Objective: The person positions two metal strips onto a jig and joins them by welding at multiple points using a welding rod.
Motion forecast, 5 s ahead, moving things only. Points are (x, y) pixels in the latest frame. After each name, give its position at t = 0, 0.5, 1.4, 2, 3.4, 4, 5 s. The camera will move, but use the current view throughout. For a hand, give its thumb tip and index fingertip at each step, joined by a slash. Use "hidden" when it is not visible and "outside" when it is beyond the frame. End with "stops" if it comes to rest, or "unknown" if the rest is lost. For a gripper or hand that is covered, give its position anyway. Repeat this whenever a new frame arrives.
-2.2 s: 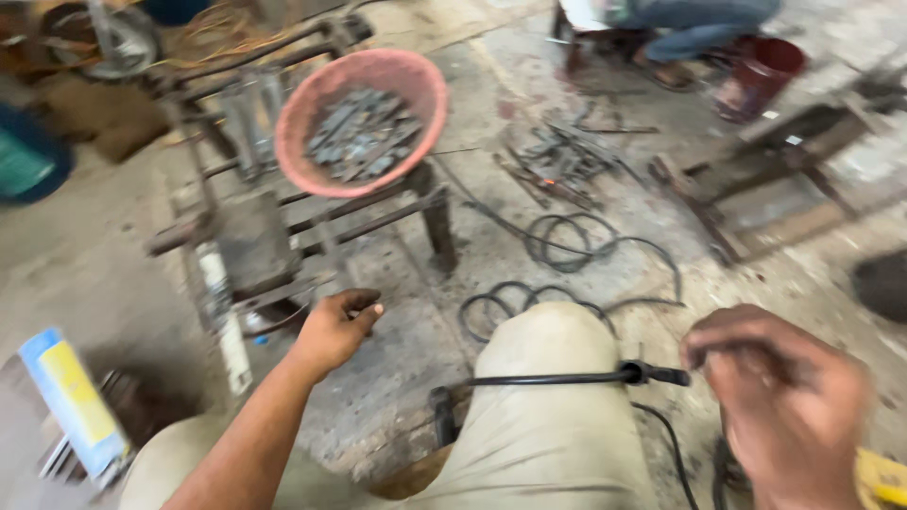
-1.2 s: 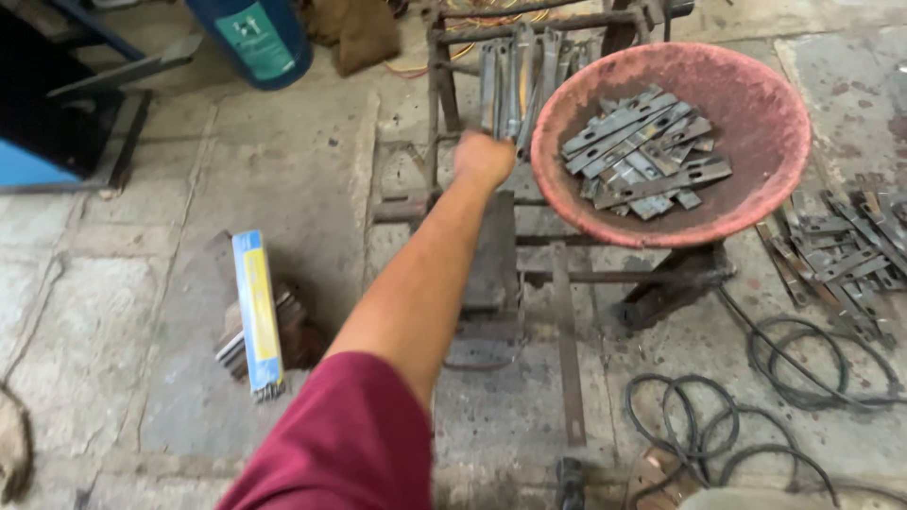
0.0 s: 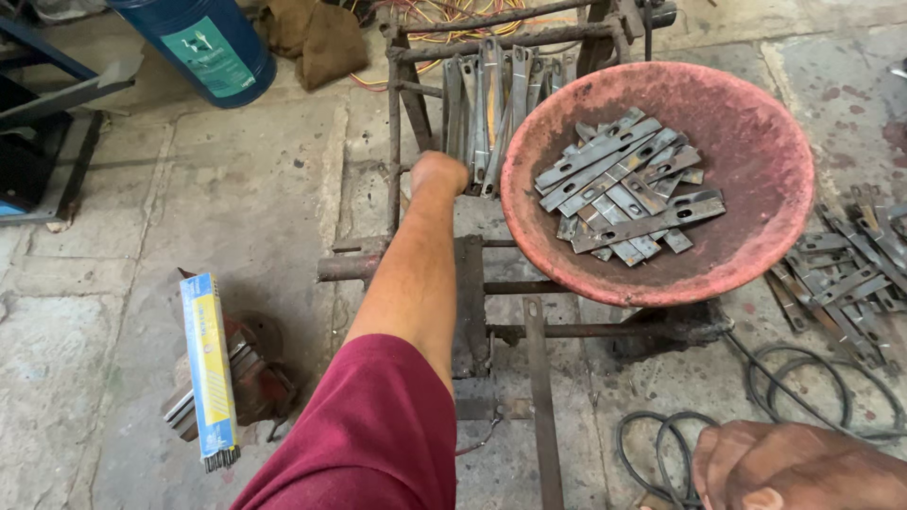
long slotted metal strip: (453, 113) (447, 118) (454, 259) (383, 366) (386, 359) (372, 387) (378, 405)
long slotted metal strip: hidden (449, 118) (459, 262) (539, 401) (534, 386) (533, 390) (543, 374)
left hand: (454, 170)/(444, 170) (443, 167)/(428, 163) (444, 307)/(470, 327) (406, 446)/(382, 405) (400, 415)/(371, 379) (400, 445)/(352, 398) outside/(350, 503)
right hand: outside (736, 501)/(718, 452) (542, 379)/(534, 331) (536, 415)/(560, 353) (529, 395)/(543, 341) (527, 392)/(539, 340) (546, 370)/(534, 368)

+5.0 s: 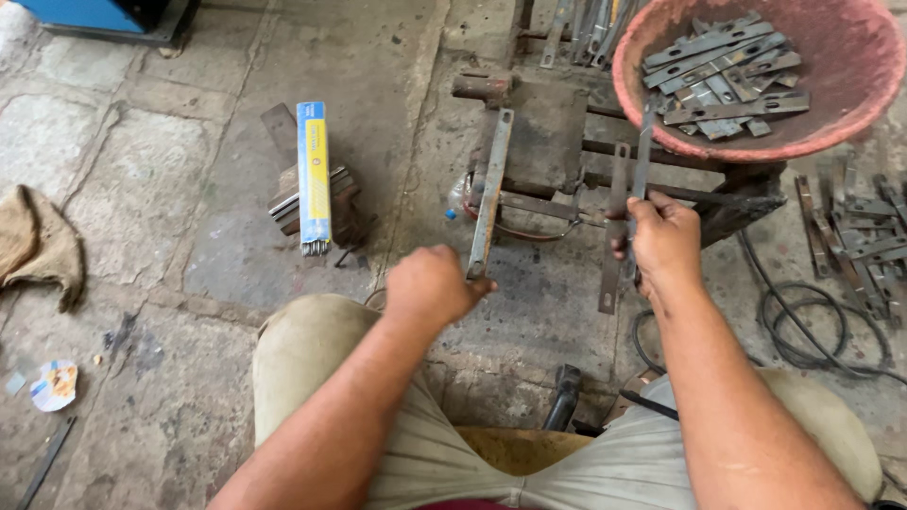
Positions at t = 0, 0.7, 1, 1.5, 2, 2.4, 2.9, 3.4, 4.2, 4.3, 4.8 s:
long slotted metal strip: (490, 194) (493, 193) (493, 193) (491, 192) (492, 192) (493, 192) (494, 192) (489, 181) (499, 172) (502, 174) (505, 184)
long slotted metal strip: (639, 187) (622, 228) (608, 227) stops
short dark slotted metal strip: (735, 109) (735, 109) (735, 109) (735, 109) (735, 109) (735, 109) (735, 109) (717, 109) (707, 106) (705, 103) (651, 195)
left hand: (488, 281)/(445, 271) (473, 215)/(452, 218) (476, 216)/(454, 220) (477, 217)/(456, 221) (478, 217)/(457, 221) (478, 216)/(459, 218) (478, 213)/(459, 215) (481, 193)/(469, 191) (498, 202)/(488, 198) (497, 199)/(487, 196) (603, 240)/(626, 177)
right hand: (631, 201)/(618, 203) (609, 250)/(632, 234) (596, 248)/(626, 229) (597, 249)/(624, 230) (596, 248)/(623, 231) (598, 243)/(635, 227) (615, 242)/(651, 220) (771, 109)/(784, 82) (773, 108)/(760, 64) (780, 112)/(763, 63) (709, 206)/(712, 129)

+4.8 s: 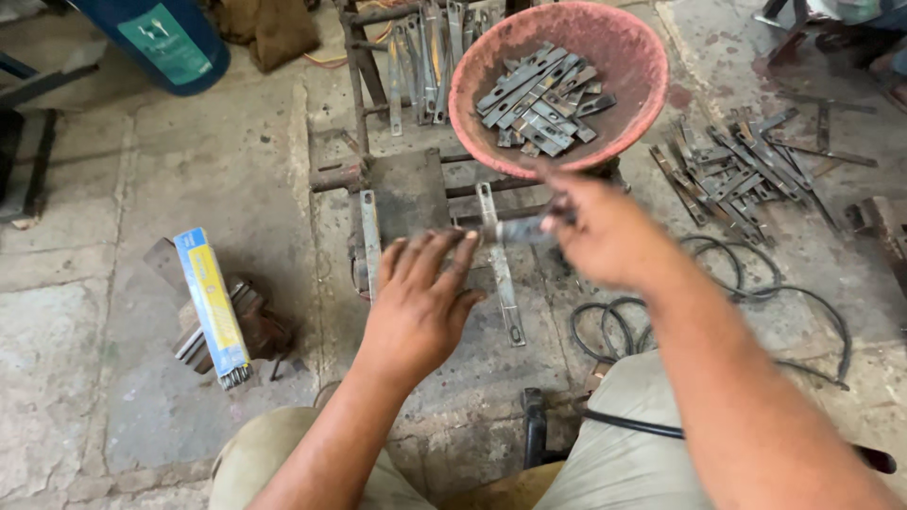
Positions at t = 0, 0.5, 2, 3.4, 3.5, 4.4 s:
short dark slotted metal strip: (510, 231) (488, 255) (440, 268) stops
left hand: (474, 294)/(467, 235) (463, 284)/(469, 249) (440, 280)/(450, 258) (376, 280)/(406, 221) (377, 279)/(405, 221) (472, 312)/(465, 268)
right hand: (555, 228)/(531, 163) (524, 246)/(525, 190) (526, 252)/(538, 211) (490, 282)/(465, 228) stops

